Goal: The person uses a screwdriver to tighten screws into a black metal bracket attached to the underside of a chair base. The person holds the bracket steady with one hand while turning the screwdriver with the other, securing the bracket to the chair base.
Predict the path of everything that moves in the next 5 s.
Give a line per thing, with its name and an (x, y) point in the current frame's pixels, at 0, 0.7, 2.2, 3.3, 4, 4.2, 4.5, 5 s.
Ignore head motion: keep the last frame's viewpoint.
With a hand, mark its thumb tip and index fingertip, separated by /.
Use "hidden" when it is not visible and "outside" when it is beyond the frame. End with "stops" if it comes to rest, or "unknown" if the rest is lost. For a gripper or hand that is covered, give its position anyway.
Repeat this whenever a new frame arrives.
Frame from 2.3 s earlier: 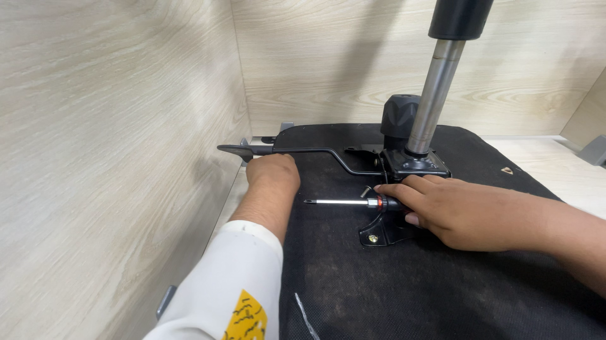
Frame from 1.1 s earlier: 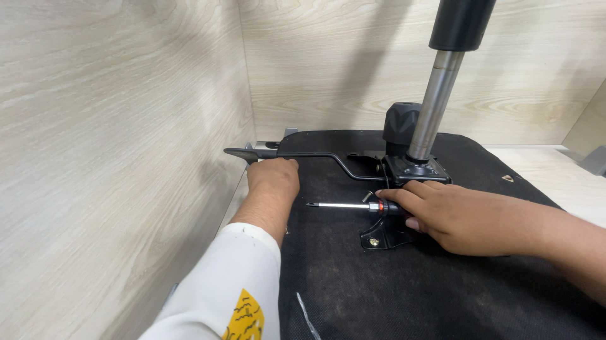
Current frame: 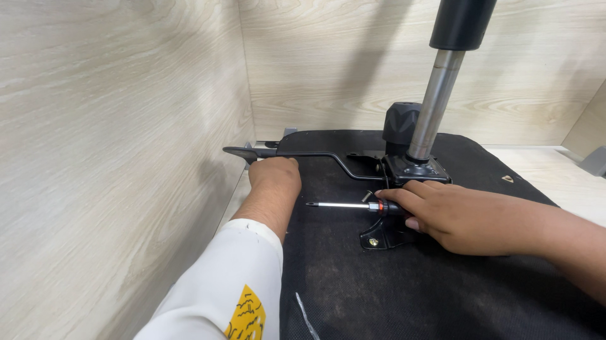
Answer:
red and black screwdriver: (376, 207) (375, 206) (374, 207) (336, 170) (318, 151) (316, 153) (316, 153) (314, 140)
left hand: (283, 188)/(287, 169) (284, 180)/(281, 176) (286, 186)/(285, 183) stops
right hand: (402, 223)/(376, 197) (400, 222)/(378, 197) (394, 222)/(371, 196) (347, 184)/(341, 160) (328, 154)/(316, 145) (325, 154)/(317, 146) (325, 159)/(317, 146) (312, 146)/(321, 120)

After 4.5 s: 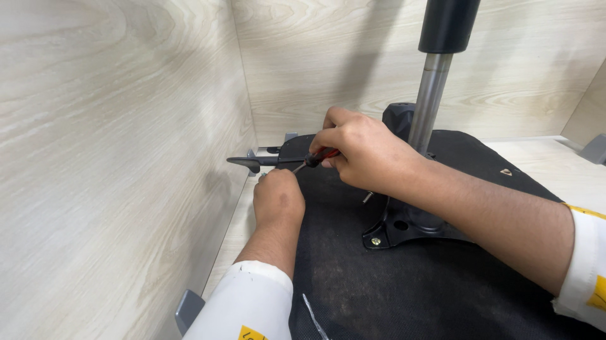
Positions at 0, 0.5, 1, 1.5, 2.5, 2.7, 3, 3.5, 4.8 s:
red and black screwdriver: (316, 159) (314, 146) (314, 146) (313, 148) (311, 145) (309, 142) (309, 142) (312, 142) (315, 142)
left hand: (286, 194)/(285, 190) (289, 196)/(288, 192) (287, 194)/(289, 182) (278, 188)/(282, 185) (289, 178)/(295, 169) (300, 171)/(295, 170) (298, 167)/(296, 167) (299, 170)/(296, 171) (296, 177)/(294, 176)
right hand: (325, 164)/(316, 152) (312, 152)/(319, 127) (314, 139)/(324, 124) (316, 136)/(320, 121) (305, 134)/(326, 125) (302, 134)/(323, 126) (300, 126)/(301, 93) (307, 128)/(315, 103) (311, 128)/(330, 110)

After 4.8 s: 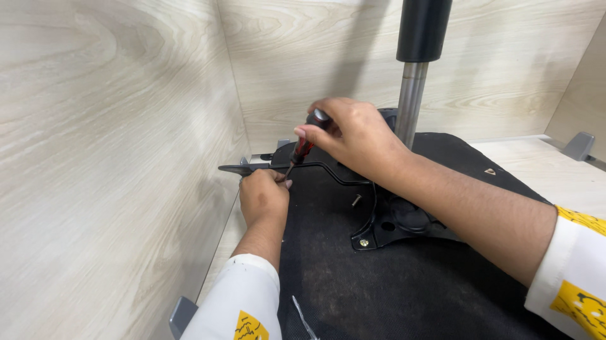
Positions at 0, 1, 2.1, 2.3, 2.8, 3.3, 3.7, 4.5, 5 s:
left hand: (287, 182)/(285, 181) (285, 181)/(285, 180) (286, 178)/(286, 179) (287, 177)/(285, 177) (285, 178)/(283, 182) (283, 179)/(282, 182) (283, 180)/(282, 182) (278, 184)/(278, 181) (265, 188)/(273, 184)
right hand: (297, 135)/(316, 117) (311, 143)/(310, 121) (295, 143)/(294, 120) (294, 141)/(294, 120) (290, 137)/(291, 115) (290, 140)/(290, 119) (289, 136)/(290, 116) (296, 126)/(297, 107) (288, 138)/(291, 119)

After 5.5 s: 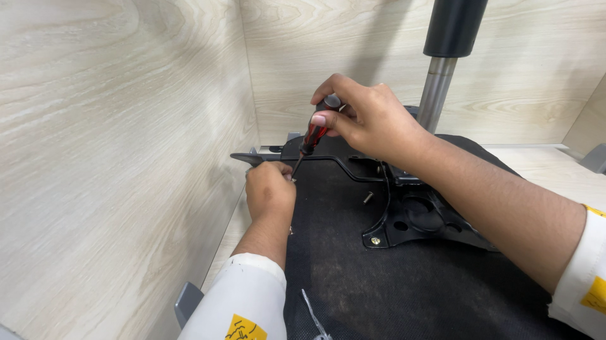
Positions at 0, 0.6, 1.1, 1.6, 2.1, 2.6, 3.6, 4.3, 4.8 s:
left hand: (287, 177)/(290, 174) (300, 167)/(300, 170) stops
right hand: (314, 117)/(318, 102) (314, 112)/(309, 89) (323, 115)/(325, 104) (320, 116)/(338, 110) (328, 118)/(331, 107) (321, 111)/(320, 97) (318, 127)/(320, 108) (318, 122)/(323, 104) (310, 129)/(308, 107)

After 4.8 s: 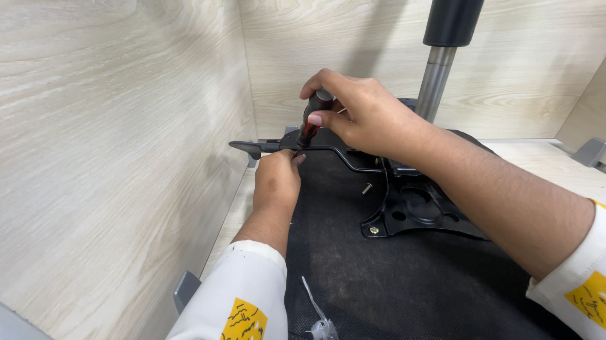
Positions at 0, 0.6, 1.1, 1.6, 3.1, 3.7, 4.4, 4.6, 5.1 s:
right hand: (308, 118)/(305, 96) (311, 123)/(305, 104) (308, 117)/(306, 101) (312, 116)/(309, 99) (305, 112)/(313, 87) (312, 101)/(314, 87) (316, 128)/(322, 99) (317, 127)/(314, 96) (317, 114)/(319, 91)

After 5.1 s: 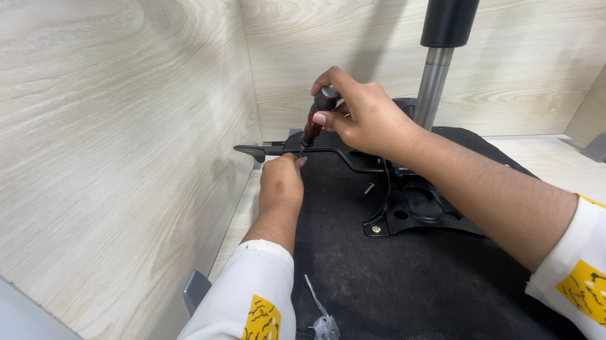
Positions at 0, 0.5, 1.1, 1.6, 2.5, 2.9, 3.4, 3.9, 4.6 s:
right hand: (316, 117)/(317, 94) (312, 117)/(332, 105) (303, 122)/(329, 118) (319, 119)/(311, 96) (310, 116)/(333, 105) (309, 114)/(317, 83) (315, 109)/(310, 94) (304, 115)/(305, 95) (304, 116)/(317, 96)

